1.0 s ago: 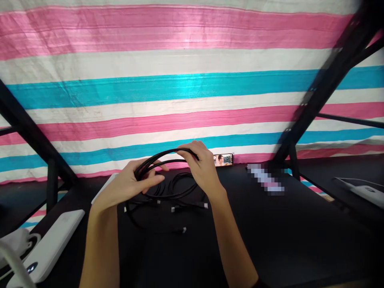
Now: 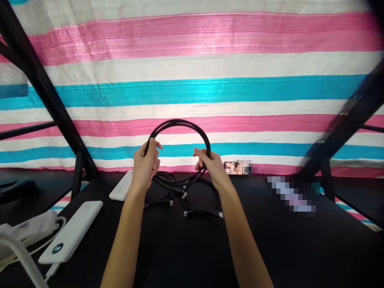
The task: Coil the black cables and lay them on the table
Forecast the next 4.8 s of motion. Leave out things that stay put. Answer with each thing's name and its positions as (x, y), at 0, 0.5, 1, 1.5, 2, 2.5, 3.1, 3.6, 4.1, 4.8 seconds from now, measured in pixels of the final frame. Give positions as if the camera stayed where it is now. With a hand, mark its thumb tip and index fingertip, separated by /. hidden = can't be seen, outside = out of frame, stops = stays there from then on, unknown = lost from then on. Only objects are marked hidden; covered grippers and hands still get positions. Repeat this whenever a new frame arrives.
black cable: hidden hidden (194, 154) hidden (196, 191) (192, 190) (200, 193) (200, 195) stops
black cable: (157, 189) (157, 189) (157, 189) (157, 189) (157, 189) (157, 189) (157, 189) (157, 189) (162, 188) (169, 168)
left hand: (157, 139)/(163, 150) (178, 154)/(176, 157) unknown
right hand: (198, 148)/(198, 155) (204, 144)/(202, 160) (235, 147)/(221, 166) (211, 143)/(205, 144) (219, 142)/(217, 149) (197, 163)/(201, 171) (203, 179)/(205, 179) (197, 179)/(203, 172) (196, 186)/(198, 179) (184, 169)/(184, 160)

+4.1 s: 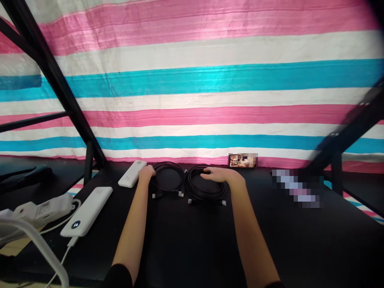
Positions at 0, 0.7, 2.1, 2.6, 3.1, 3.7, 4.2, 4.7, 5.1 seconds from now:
black cable: (167, 178) (185, 149) (178, 158) hidden hidden hidden hidden hidden hidden
left hand: (159, 168)/(157, 166) (164, 127)/(156, 141) (169, 133)/(170, 141) (156, 131)/(157, 140) (127, 126)/(134, 131) (132, 124)/(140, 123) (152, 124)/(164, 123) (169, 143)/(172, 140) (202, 158)/(199, 158)
right hand: (201, 175)/(203, 170) (190, 157)/(190, 149) (189, 196)/(184, 196) (249, 126)/(237, 134) (311, 131)/(293, 137) (296, 134)/(277, 143) (205, 154)/(203, 163) (223, 141)/(214, 139) (201, 151)/(199, 151)

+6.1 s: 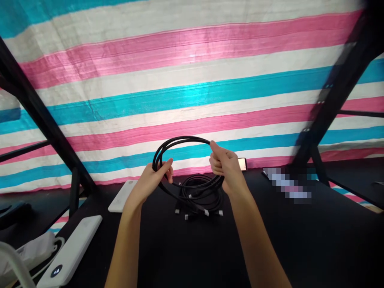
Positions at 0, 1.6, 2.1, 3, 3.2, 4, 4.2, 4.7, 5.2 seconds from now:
black cable: (201, 192) (201, 192) (201, 192) (190, 192) (185, 189) stops
black cable: (188, 170) (198, 187) (200, 188) (191, 189) (185, 186) stops
black cable: (201, 197) (201, 197) (201, 197) (191, 196) (186, 193) stops
right hand: (210, 141)/(222, 162) (210, 185)/(210, 189) (214, 183)/(213, 183) (202, 187)/(203, 183) (198, 180)/(200, 177) (206, 157)/(204, 160) (201, 160)/(200, 164) (200, 161)/(199, 165) (194, 184)/(199, 185)

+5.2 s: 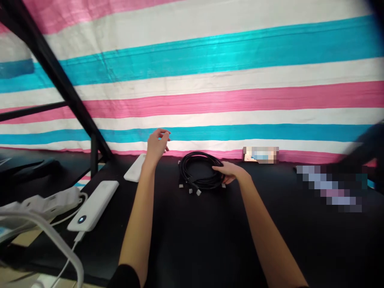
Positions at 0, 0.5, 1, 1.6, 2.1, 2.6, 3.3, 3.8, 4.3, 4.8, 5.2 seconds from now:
black cable: (202, 171) (174, 171) (168, 173) stops
black cable: (202, 169) (175, 169) (164, 169) (158, 145) (223, 166) (232, 168) (219, 161) (232, 165) (222, 179) (226, 183) (225, 187)
black cable: (202, 175) (174, 175) (168, 177) stops
left hand: (168, 134)/(170, 135) (163, 133)/(167, 135) (190, 170)/(181, 170) (159, 140)/(157, 142) (245, 186)/(236, 175) (211, 151)/(206, 136) (169, 133)/(176, 137) (131, 177)/(145, 167) (157, 145)/(156, 162) (173, 156)/(167, 171) (173, 161)/(169, 171)
right hand: (211, 168)/(215, 170) (190, 168)/(191, 172) (195, 163)/(194, 165) (207, 154)/(205, 157) (219, 139)/(201, 147) (218, 144)/(227, 164) (243, 132)/(232, 146) (375, 115)/(355, 121) (297, 142)/(273, 134) (295, 153)/(292, 159) (281, 155)/(280, 161)

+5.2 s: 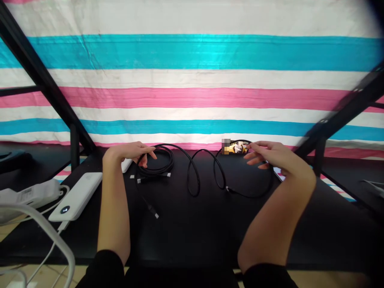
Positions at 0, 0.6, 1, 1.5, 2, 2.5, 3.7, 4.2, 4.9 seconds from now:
black cable: (203, 170) (200, 160) (201, 148) (201, 145) (210, 154) (210, 149) (213, 138) (212, 129) (199, 164)
left hand: (160, 150)/(156, 161) (167, 131)/(170, 140) (152, 120)/(158, 124) (154, 108)/(158, 110) (181, 119)/(186, 123) (184, 125)/(185, 120) (193, 131)/(173, 114) (188, 126)/(196, 128) (200, 147)/(189, 150)
right hand: (248, 144)/(247, 149) (211, 141)/(207, 143) (240, 128)/(233, 132) (228, 126)/(223, 129) (213, 125)/(199, 130) (215, 127)/(206, 135) (235, 107)/(231, 126) (251, 104)/(237, 123) (189, 135)/(197, 145)

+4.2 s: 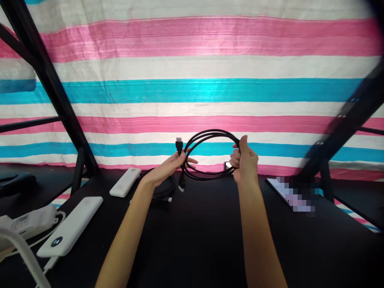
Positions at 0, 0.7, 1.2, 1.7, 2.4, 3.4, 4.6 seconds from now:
black cable: (211, 154) (200, 189) (202, 181) (196, 191) (189, 181) (200, 174) (199, 175)
left hand: (189, 152)/(196, 153) (201, 171)/(190, 174) (199, 165)/(182, 173) (206, 182)/(209, 178) (195, 168)/(183, 172) (200, 168)/(193, 174) (179, 159)/(178, 179)
right hand: (244, 134)/(234, 149) (189, 160)/(198, 169) (199, 153)/(202, 150) (184, 162)/(197, 175) (192, 151)/(197, 171) (210, 148)/(219, 165) (206, 149)/(211, 164)

